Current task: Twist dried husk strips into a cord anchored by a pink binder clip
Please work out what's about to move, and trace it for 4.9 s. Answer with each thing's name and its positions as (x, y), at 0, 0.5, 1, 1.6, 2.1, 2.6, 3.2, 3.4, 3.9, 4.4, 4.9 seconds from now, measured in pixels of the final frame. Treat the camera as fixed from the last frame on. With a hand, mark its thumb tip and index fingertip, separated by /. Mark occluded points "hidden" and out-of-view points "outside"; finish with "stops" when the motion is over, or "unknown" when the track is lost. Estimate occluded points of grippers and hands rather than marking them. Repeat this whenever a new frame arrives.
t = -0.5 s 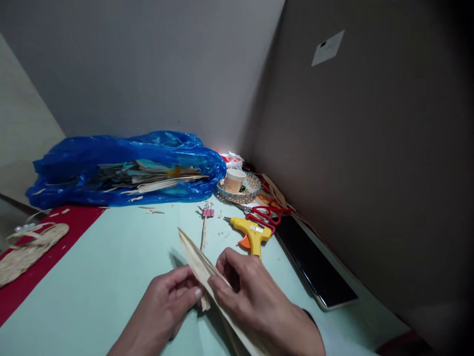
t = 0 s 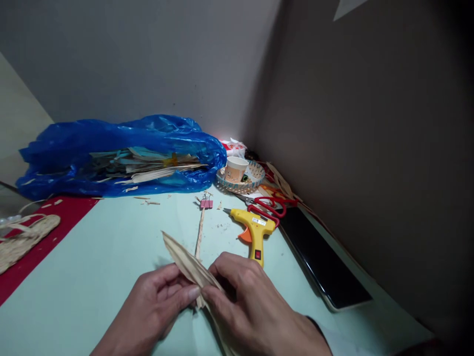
long dried husk strip: (211, 297) (209, 302) (206, 301) (207, 312) (219, 329) (211, 325) (227, 329) (229, 329) (205, 296) (205, 303) (207, 342)
thin husk sliver: hidden hidden hidden hidden (203, 262) (327, 189) hidden hidden hidden hidden hidden
left hand: (211, 290)/(209, 273) (212, 293)/(212, 277) (207, 293)/(214, 273) (203, 295)/(213, 281) (209, 289)/(209, 292) (209, 286)/(204, 291) (204, 281)/(201, 259) (205, 272)/(197, 253) (207, 279)/(203, 279) (207, 281)/(204, 277) (209, 282)/(200, 280)
right hand: (208, 289)/(214, 296) (207, 291)/(213, 296) (208, 288)/(209, 295) (206, 290)/(209, 298) (232, 272)/(235, 293) (270, 219)/(262, 205) (209, 263)/(210, 270) (217, 282)/(220, 290) (212, 302)/(217, 317) (216, 317)/(225, 336) (213, 302)/(221, 313)

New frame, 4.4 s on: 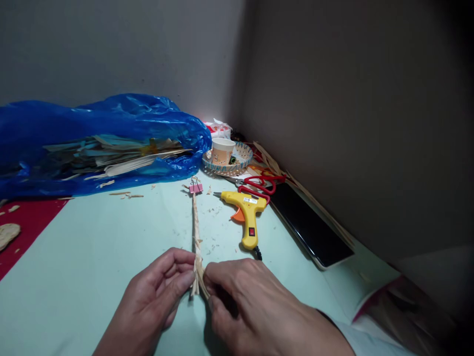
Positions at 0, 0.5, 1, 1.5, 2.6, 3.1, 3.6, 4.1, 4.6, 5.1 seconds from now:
braided husk cord: (196, 237) (193, 239) (192, 240) (190, 241) (192, 242) (187, 243) (188, 240) stops
long dried husk strip: (203, 287) (209, 322) (207, 334) (209, 342) hidden hidden hidden hidden hidden hidden
left hand: (203, 265)/(200, 262) (205, 266)/(195, 265) (201, 265)/(194, 266) (202, 271)/(195, 266) (197, 275)/(193, 283) (199, 275)/(193, 275) (200, 280)/(194, 269) (192, 272)/(180, 258) (189, 270)/(182, 263) (188, 269)/(191, 272)
right hand: (216, 297)/(226, 312) (211, 284)/(220, 293) (200, 273)/(206, 286) (202, 275)/(201, 277) (191, 303)/(187, 298) (195, 305)/(198, 294) (182, 286)/(186, 307) (194, 282)/(195, 292) (184, 284)/(191, 282) (190, 275)/(193, 285)

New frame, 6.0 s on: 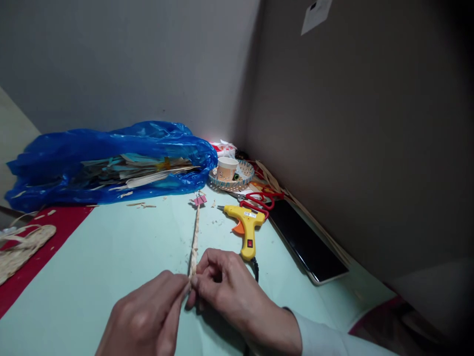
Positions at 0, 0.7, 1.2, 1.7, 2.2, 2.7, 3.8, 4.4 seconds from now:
left hand: (185, 292)/(190, 308) (190, 276)/(189, 294) (191, 281)/(187, 303) unknown
right hand: (194, 283)/(197, 285) (192, 279)/(200, 282) (200, 284)/(200, 287) (195, 282)/(197, 287) (193, 281)/(199, 283) (202, 281)/(198, 291) (207, 297)/(202, 309) (193, 338)/(185, 309)

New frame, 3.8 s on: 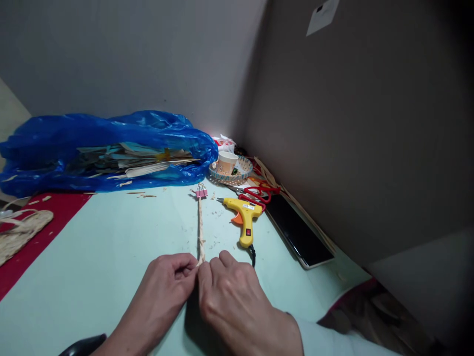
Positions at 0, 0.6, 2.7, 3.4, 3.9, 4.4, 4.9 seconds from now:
left hand: (204, 272)/(198, 285) (208, 264)/(202, 282) (190, 275)/(189, 294) (205, 270)/(197, 291) (204, 272)/(189, 290) (207, 268)/(200, 291) (210, 276)/(202, 291)
right hand: (208, 277)/(204, 288) (196, 312)/(189, 288) (201, 276)/(198, 282) (210, 277)/(208, 296) (216, 283)/(216, 300) (188, 318)/(187, 300) (202, 281)/(199, 283)

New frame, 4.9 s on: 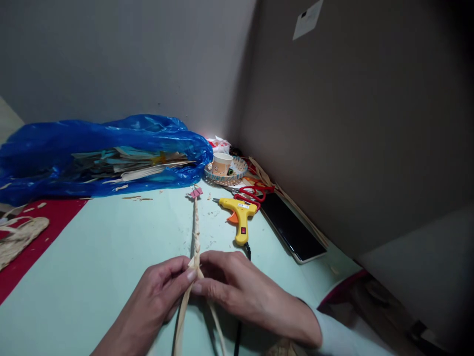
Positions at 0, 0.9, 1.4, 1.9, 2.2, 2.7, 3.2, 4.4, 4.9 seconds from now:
right hand: (197, 278)/(195, 281) (203, 270)/(202, 298) (203, 272)/(220, 294) (203, 266)/(194, 299) (205, 268)/(198, 297) (208, 279)/(207, 291) (200, 309)/(194, 308) (202, 272)/(205, 300) (202, 275)/(203, 305)

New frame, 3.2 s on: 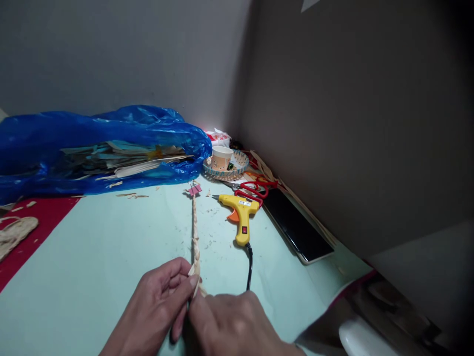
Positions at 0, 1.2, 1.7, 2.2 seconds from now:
left hand: (207, 275)/(196, 294) (207, 279)/(191, 271) unknown
right hand: (198, 315)/(192, 314) (199, 277)/(202, 307) (199, 281)/(200, 314) (200, 282)/(190, 314)

